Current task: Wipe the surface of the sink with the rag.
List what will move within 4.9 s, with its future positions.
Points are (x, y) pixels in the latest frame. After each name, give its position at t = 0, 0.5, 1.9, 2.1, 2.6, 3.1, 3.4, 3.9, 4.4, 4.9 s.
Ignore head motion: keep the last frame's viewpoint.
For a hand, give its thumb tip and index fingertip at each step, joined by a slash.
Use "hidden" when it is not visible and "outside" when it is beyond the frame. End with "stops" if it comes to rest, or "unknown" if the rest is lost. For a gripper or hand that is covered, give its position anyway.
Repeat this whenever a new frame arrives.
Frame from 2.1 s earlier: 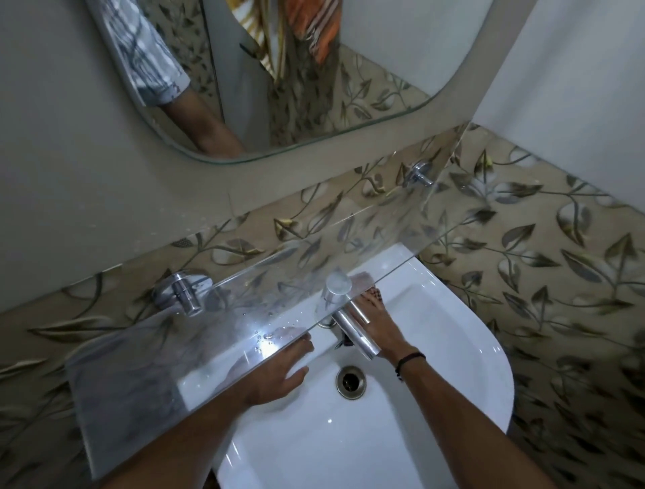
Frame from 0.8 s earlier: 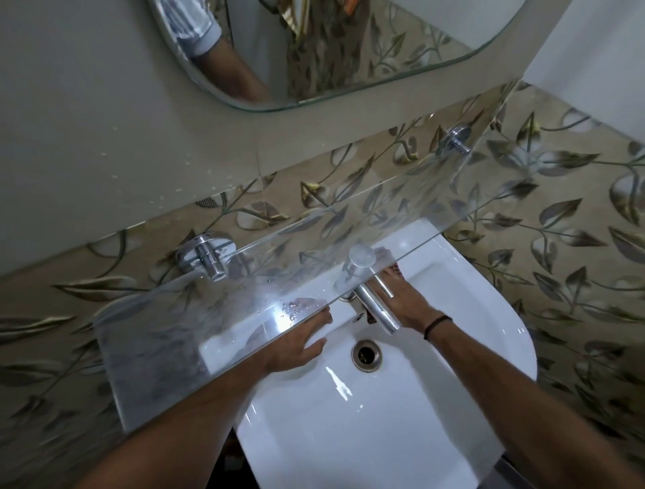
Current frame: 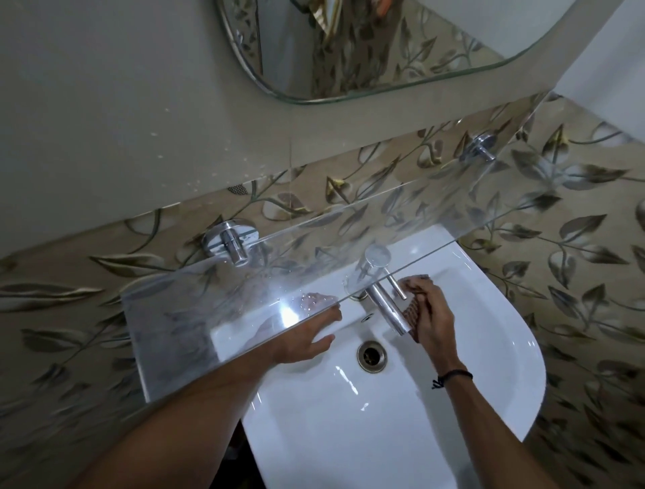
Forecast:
red checkered rag: (413, 311) (379, 325) (404, 258) (382, 286) (381, 287) (412, 287) (360, 272) (378, 270) (404, 301) (419, 324)
right hand: (424, 295)/(411, 282) (384, 319)/(381, 295) (428, 223)/(403, 225) (362, 237)/(354, 249) (376, 278)/(364, 248) (428, 280)/(404, 254) (358, 269)/(348, 266) (351, 297)/(349, 292) (389, 323)/(362, 309) (439, 297)/(429, 290)

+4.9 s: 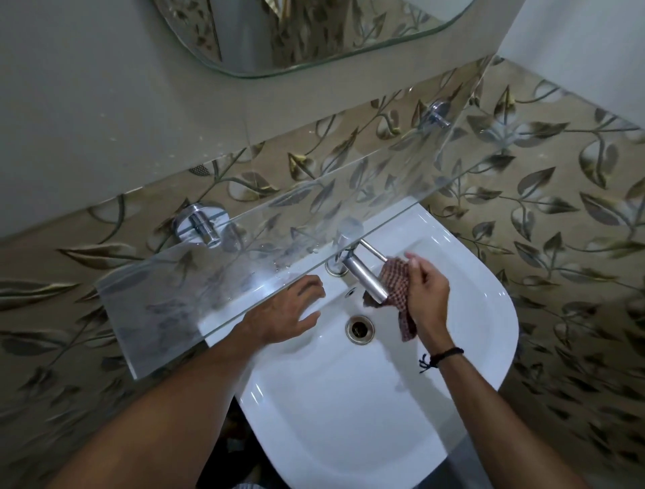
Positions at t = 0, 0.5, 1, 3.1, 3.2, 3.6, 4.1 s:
red checkered rag: (397, 290) (369, 299) hidden (372, 283) (376, 276) (379, 279) (372, 282)
left hand: (318, 315)/(320, 297) (318, 313)/(320, 296) (318, 312)/(320, 295) (319, 313)/(320, 296) (319, 312)/(320, 296) (319, 311)/(320, 296) (308, 301)/(319, 295)
right hand: (413, 262)/(403, 257) (373, 278)/(363, 266) (366, 274)/(365, 276) (370, 267)/(367, 269) (372, 278)/(379, 270) (375, 270)/(377, 266) (351, 283)/(356, 284)

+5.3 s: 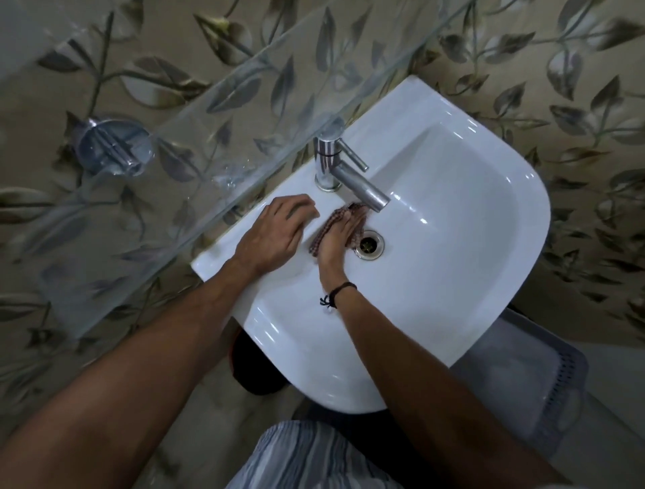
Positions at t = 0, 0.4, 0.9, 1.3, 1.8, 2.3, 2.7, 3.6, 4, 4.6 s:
red checkered rag: (335, 228) (306, 275) (297, 289) (288, 302) (348, 257) (334, 304) (295, 303) (343, 282) (355, 320) (339, 328)
right hand: (345, 212)/(361, 210) (293, 273)/(305, 266) unknown

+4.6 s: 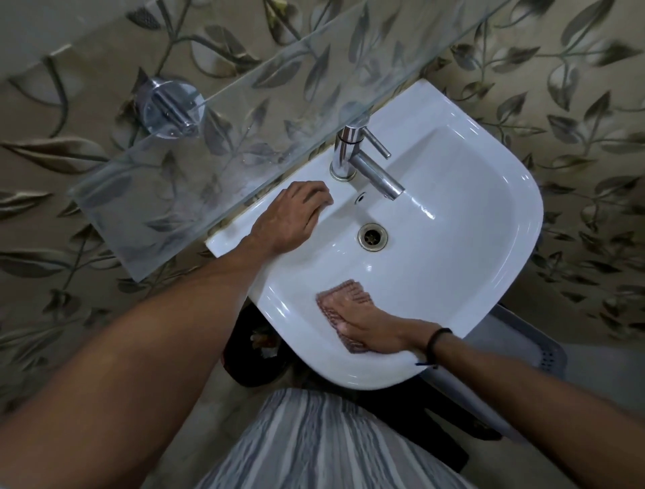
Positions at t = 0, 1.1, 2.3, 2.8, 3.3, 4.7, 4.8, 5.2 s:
red checkered rag: (345, 313) (363, 285) (401, 314) (413, 276) (456, 226) (376, 264) (400, 242) (438, 156)
left hand: (318, 205)/(326, 201) (318, 205)/(326, 200) (317, 205)/(326, 200) (315, 206)/(326, 198) (334, 218)/(331, 205) (332, 214)/(330, 203) stops
right hand: (337, 324)/(329, 296) (358, 309)/(368, 316) (405, 338)/(393, 315) (408, 297)/(408, 280) (454, 248)/(441, 225) (389, 293)/(372, 276) (412, 271)/(394, 251) (440, 184)/(431, 159)

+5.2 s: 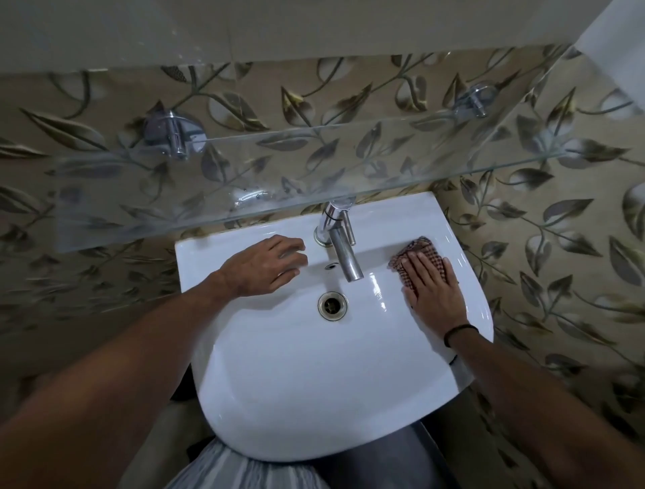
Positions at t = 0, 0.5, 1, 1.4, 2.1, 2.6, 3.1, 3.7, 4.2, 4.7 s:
red checkered rag: (418, 262) (334, 315) (430, 274) (400, 344) (428, 336) (319, 397) (423, 362) (306, 399) (444, 321) (451, 311)
right hand: (410, 287)/(412, 262) (333, 347)/(331, 340) (436, 307)/(427, 289) (386, 371)/(387, 341) (421, 357)/(413, 333) (297, 418)/(296, 404) (418, 383)/(411, 370) (296, 434)/(290, 404) (443, 341)/(439, 321) (449, 347)/(457, 319)

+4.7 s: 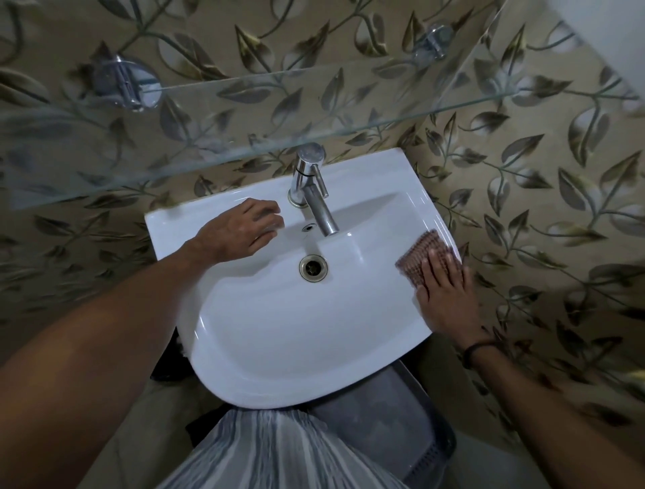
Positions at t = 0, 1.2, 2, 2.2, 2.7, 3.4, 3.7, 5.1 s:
red checkered rag: (424, 258) (347, 333) (308, 263) (352, 249) (311, 269) (376, 243) (358, 267) (297, 248)
right hand: (424, 291)/(430, 265) (350, 331)/(356, 328) (302, 302)/(296, 290) (334, 272)/(342, 246) (296, 303)/(293, 298) (353, 259)/(369, 239) (342, 288)/(345, 263) (291, 233)/(295, 234)

